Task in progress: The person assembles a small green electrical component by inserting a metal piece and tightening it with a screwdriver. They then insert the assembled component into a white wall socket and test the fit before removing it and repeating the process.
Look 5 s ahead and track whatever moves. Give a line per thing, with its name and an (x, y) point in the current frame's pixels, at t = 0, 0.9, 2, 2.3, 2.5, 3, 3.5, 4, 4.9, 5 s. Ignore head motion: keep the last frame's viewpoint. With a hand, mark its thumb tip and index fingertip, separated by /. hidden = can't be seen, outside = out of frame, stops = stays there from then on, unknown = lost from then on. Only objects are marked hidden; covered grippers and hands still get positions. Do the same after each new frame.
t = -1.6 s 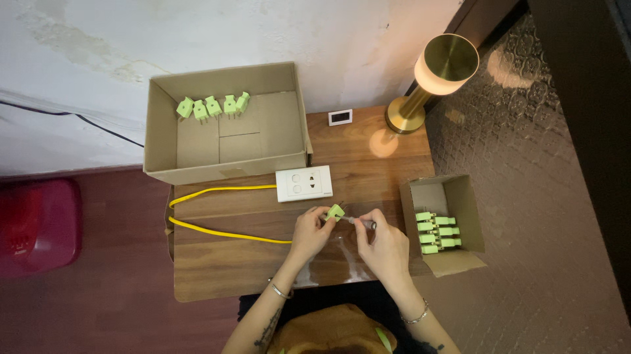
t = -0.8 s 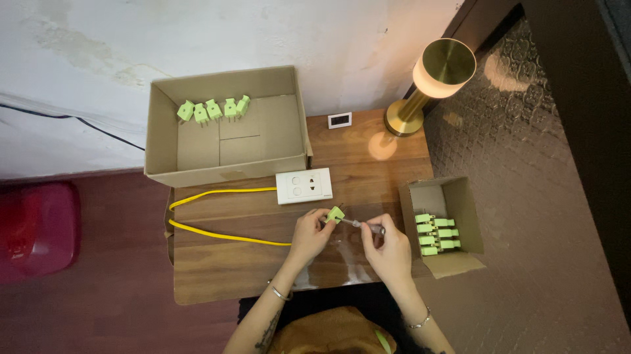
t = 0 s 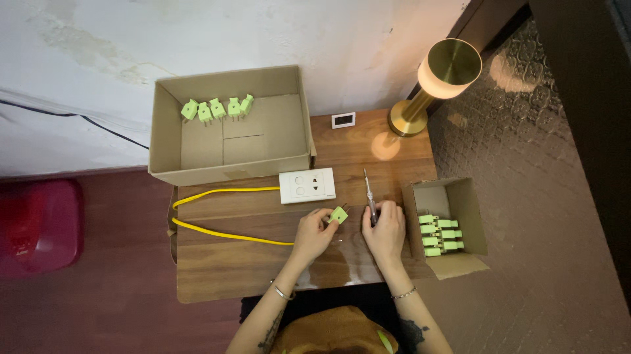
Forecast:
light green plug with yellow cord: (339, 214) (328, 215) (315, 182) stops
left hand: (336, 222)/(336, 215) (330, 220)/(328, 214) (309, 194)/(298, 177) stops
right hand: (369, 210)/(377, 209) (335, 216)/(326, 211) (309, 188)/(311, 176) stops

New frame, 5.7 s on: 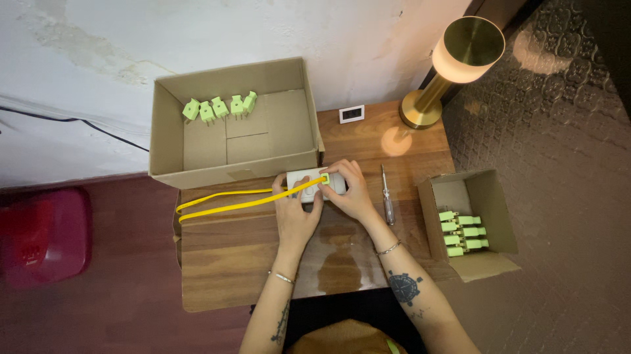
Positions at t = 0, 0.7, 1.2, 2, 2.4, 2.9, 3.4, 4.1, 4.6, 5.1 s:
left hand: (320, 191)/(308, 178) (319, 191)/(307, 179) (320, 192)/(306, 179) (306, 185)/(304, 178) stops

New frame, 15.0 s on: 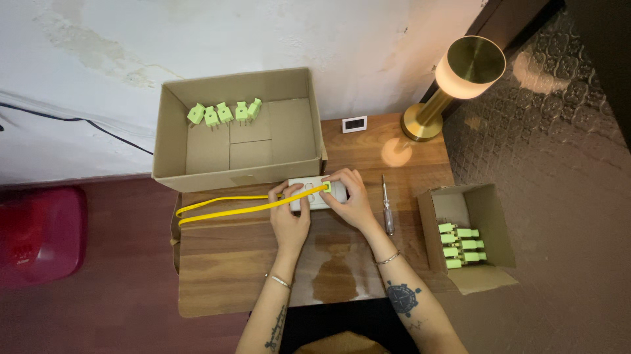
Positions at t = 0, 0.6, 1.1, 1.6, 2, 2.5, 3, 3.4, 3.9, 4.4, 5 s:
left hand: (304, 196)/(302, 186) (304, 196)/(301, 185) (304, 196)/(302, 186) (318, 199)/(309, 184) (323, 202)/(311, 185) (323, 202)/(311, 185) (323, 201)/(311, 184) (322, 200)/(312, 184) stops

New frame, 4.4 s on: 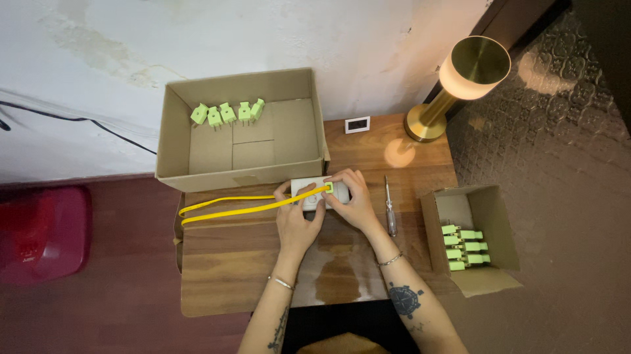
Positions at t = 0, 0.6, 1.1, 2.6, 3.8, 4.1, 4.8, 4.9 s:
left hand: (324, 200)/(315, 185) (321, 200)/(310, 181) (312, 194)/(296, 180) (312, 195)/(296, 179) (328, 205)/(312, 182) stops

